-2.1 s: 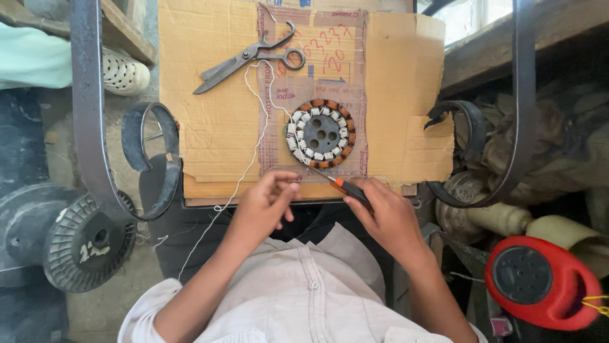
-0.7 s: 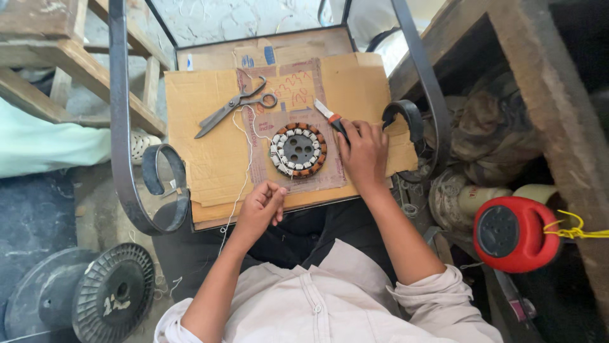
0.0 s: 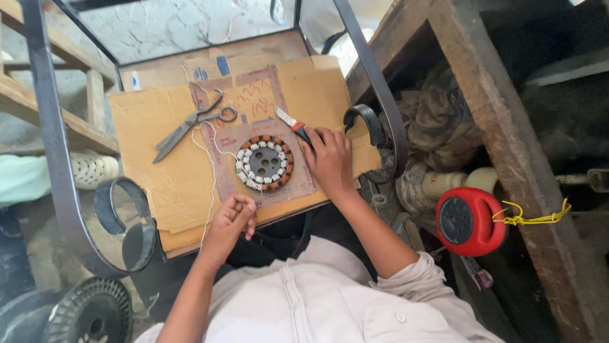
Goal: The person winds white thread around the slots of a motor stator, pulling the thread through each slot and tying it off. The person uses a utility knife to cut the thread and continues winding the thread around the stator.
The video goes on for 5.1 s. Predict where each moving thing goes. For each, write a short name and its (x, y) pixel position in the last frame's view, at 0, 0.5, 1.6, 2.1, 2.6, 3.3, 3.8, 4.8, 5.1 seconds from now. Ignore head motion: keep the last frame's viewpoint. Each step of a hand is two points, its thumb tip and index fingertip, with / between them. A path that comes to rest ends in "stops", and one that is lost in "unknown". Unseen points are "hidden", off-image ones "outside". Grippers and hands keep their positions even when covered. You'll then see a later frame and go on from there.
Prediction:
round motor stator: (265, 163) (265, 163) (262, 160) (262, 156) (254, 154) stops
white thread: (214, 186) (211, 190) (209, 180) (210, 174) (213, 188) (208, 196) (200, 199) (222, 190) (209, 179)
left hand: (252, 205)/(254, 205) (239, 199)/(244, 208) (245, 200)/(250, 209) (219, 203)/(202, 198) (205, 204)/(212, 206) (171, 207)/(137, 190) (247, 221)/(238, 224) (221, 194)/(228, 198) (162, 171)/(136, 166)
right hand: (305, 145)/(308, 129) (298, 151)/(300, 139) (259, 191)/(261, 180) (263, 188)/(266, 174) (221, 242)/(215, 212) (286, 211)/(279, 230) (265, 215)/(273, 234) (286, 193)/(296, 213) (296, 185)/(297, 205)

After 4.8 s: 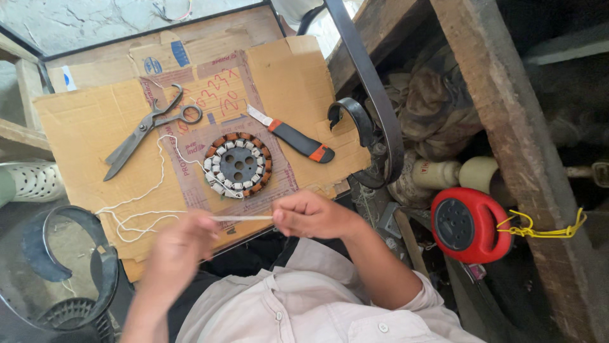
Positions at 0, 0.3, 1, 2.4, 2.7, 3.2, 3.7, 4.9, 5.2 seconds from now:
white thread: (205, 217) (187, 211) (193, 212) (163, 216) (161, 217) (161, 218) (163, 216) (168, 223) (168, 224)
left hand: (204, 221)/(213, 224) (128, 212)/(95, 207) (162, 207)/(182, 222) (200, 213)/(213, 205) (200, 214)/(214, 208) (201, 213)/(213, 207) (226, 212)/(233, 196) (254, 240)/(256, 221) (260, 250)/(251, 213)
right hand: (278, 216)/(291, 235) (290, 207)/(292, 228) (273, 212)/(258, 211) (252, 186)/(254, 181) (250, 183)/(254, 179) (244, 193)/(248, 185) (246, 214)/(247, 194) (280, 267)/(279, 265) (256, 211)/(251, 208)

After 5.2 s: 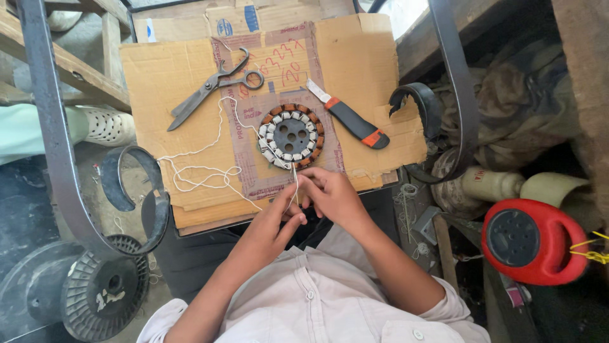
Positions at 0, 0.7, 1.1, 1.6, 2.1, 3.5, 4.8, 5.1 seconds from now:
round motor stator: (291, 136) (296, 133) (286, 118) stops
white thread: (219, 177) (213, 177) (212, 177) (214, 177) (291, 177) (294, 195) (292, 188) (294, 188)
left hand: (301, 219)/(298, 182) (292, 172)/(290, 152) (287, 153)/(286, 137) (292, 171)/(284, 140) (290, 170)/(285, 136) (275, 172)/(289, 135) (264, 162)/(289, 131) (258, 141)/(288, 121)
right hand: (302, 182)/(297, 178) (296, 182)/(307, 175) (292, 165)/(298, 162) (295, 169)/(301, 159) (297, 199)/(307, 190) (293, 176)/(298, 172) (297, 222)/(300, 214) (292, 173)/(302, 162)

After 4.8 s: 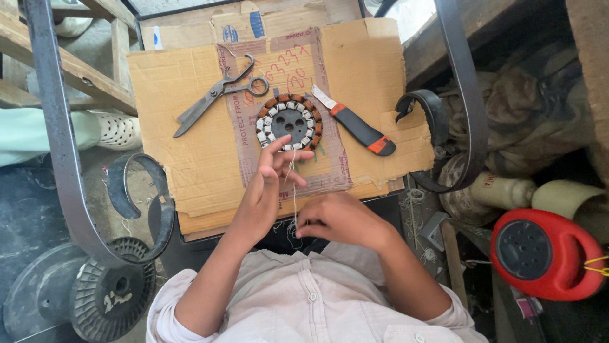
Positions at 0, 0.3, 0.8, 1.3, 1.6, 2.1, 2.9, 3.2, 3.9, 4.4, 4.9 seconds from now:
white thread: (294, 195) (296, 195) (294, 195) (296, 199) (297, 198) (312, 178) (318, 156) (315, 139) (287, 109) (281, 110) (254, 83)
left hand: (266, 170)/(291, 138) (260, 149)/(291, 129) (279, 144)/(281, 132) (289, 165)/(287, 142) (297, 167)/(295, 147) (283, 140)/(278, 133) (244, 67)/(240, 70) (277, 80)/(269, 67) (278, 78)/(271, 74) (273, 83)/(272, 75) (232, 61)/(229, 60)
right hand: (299, 228)/(302, 220) (294, 179)/(304, 169) (304, 239)/(310, 236) (315, 273)/(320, 268) (321, 267)/(325, 264) (348, 223)/(346, 229) (280, 83)/(281, 81) (274, 80)/(273, 76) (277, 78)/(281, 91) stops

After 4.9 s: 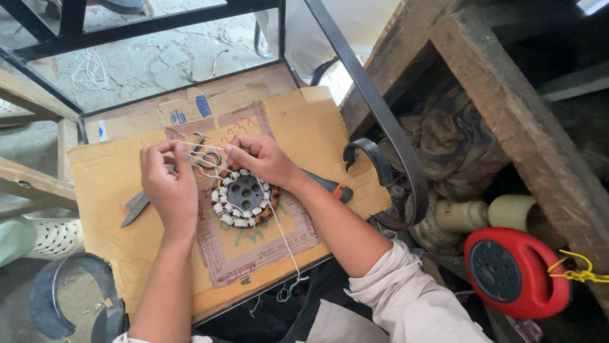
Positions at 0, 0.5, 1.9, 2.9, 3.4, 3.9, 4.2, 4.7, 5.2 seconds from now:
white thread: (207, 158) (249, 175) (247, 176) (213, 170) (248, 187) (193, 191) (188, 194) stops
left hand: (184, 143)/(181, 142) (231, 157)/(222, 150) (222, 155)/(221, 142) (197, 147)/(195, 149) (236, 169)/(224, 165) (183, 188)/(173, 179) (245, 214)/(240, 204) (240, 211)/(234, 199) (155, 181)/(159, 183)
right hand: (229, 150)/(233, 162) (231, 146)/(232, 156) (230, 144)/(235, 160) (230, 145)/(237, 161) (230, 161)/(238, 175) (255, 216)/(266, 222) (253, 209)/(261, 217) (253, 207)/(262, 218) (254, 216)/(252, 217)

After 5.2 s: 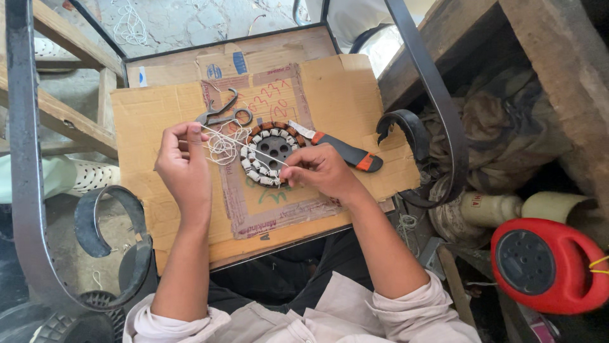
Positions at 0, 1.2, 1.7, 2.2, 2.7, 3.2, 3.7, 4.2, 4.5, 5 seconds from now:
left hand: (195, 124)/(198, 128) (279, 171)/(271, 155) (278, 163)/(272, 157) (271, 158)/(265, 155) (271, 157)/(267, 151) (272, 155)/(270, 149) (274, 158)/(266, 149) (264, 151)/(256, 146) (266, 152)/(259, 151) (269, 155)/(262, 152)
right hand: (285, 173)/(283, 174) (289, 158)/(286, 150) (287, 164)/(283, 160) (285, 157)/(286, 146) (281, 162)/(283, 156) (284, 158)/(283, 150) (289, 154)/(287, 145) (287, 163)/(286, 154) (286, 166)/(288, 159) (286, 177)/(286, 169)

